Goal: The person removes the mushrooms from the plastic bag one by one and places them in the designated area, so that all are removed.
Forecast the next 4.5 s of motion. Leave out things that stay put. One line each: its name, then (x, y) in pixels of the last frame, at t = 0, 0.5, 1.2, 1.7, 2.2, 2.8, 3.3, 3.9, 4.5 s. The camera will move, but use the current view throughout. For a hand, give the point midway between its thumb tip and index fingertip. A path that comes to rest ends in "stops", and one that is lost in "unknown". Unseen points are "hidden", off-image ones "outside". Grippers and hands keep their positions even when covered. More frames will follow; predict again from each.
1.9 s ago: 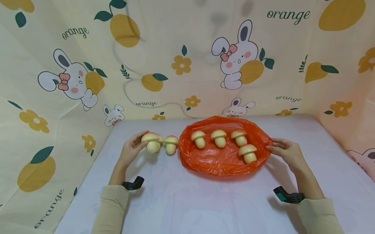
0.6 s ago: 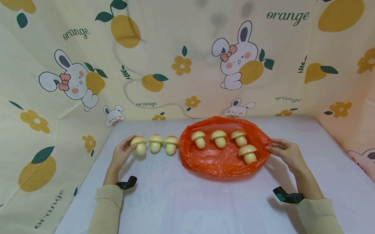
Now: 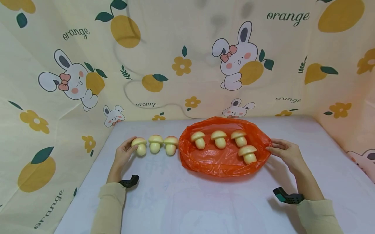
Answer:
left hand: (141, 141) (141, 142) (140, 140) (140, 139) (139, 139) (146, 134) (155, 133) (171, 134) (194, 141)

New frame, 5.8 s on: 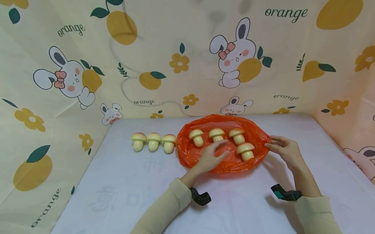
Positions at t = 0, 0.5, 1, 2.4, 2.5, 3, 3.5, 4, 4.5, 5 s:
cream toy mushroom: (246, 151) (246, 151) (246, 151) (242, 149) (241, 148) (237, 149) (234, 152) (225, 157) (215, 162) (201, 162)
left hand: (233, 146) (241, 144) (245, 146) (241, 144) (240, 144) (236, 144) (234, 147) (224, 151) (215, 156) (201, 157)

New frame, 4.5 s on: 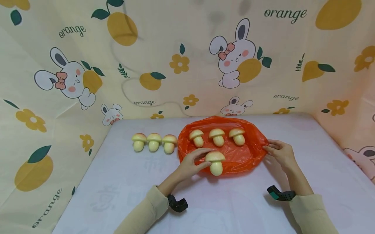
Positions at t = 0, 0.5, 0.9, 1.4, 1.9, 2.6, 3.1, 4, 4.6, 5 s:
cream toy mushroom: (216, 162) (202, 162) (192, 166) (175, 164) (169, 165) (166, 162) stops
left hand: (215, 156) (201, 158) (192, 160) (174, 160) (171, 160) (168, 158) (168, 157) (168, 156) (169, 146) (179, 143)

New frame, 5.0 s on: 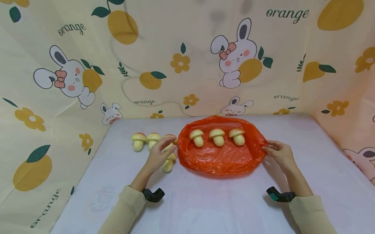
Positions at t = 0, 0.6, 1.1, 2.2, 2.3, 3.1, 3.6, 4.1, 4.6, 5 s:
cream toy mushroom: (197, 138) (197, 138) (198, 138) (204, 143) (205, 144) (206, 146) (208, 147) (208, 145) (206, 146) (201, 149)
left hand: (180, 143) (195, 138) (205, 135) (211, 137) (211, 138) (211, 140) (212, 141) (211, 139) (208, 141) (203, 143)

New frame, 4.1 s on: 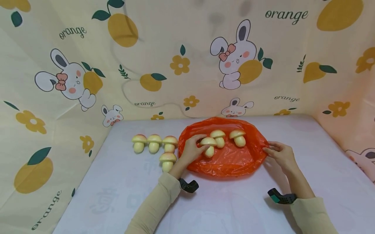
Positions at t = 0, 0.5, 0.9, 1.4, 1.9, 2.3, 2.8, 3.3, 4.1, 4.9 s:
cream toy mushroom: (209, 146) (206, 148) (202, 151) (197, 154) (184, 156) (179, 157) (167, 155) (159, 157) (149, 159) (150, 160)
left hand: (211, 140) (209, 142) (203, 145) (198, 148) (186, 149) (180, 149) (169, 150) (159, 152) (150, 155) (151, 155)

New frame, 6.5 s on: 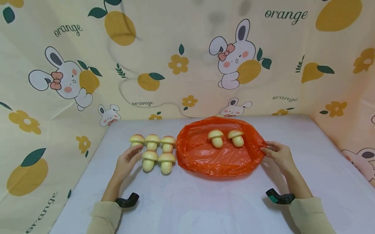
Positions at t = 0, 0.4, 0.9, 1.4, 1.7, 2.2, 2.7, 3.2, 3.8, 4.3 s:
left hand: (146, 149) (149, 146) (162, 144) (176, 141) (184, 141) (197, 142) (206, 140) (212, 136) (215, 133) (217, 132)

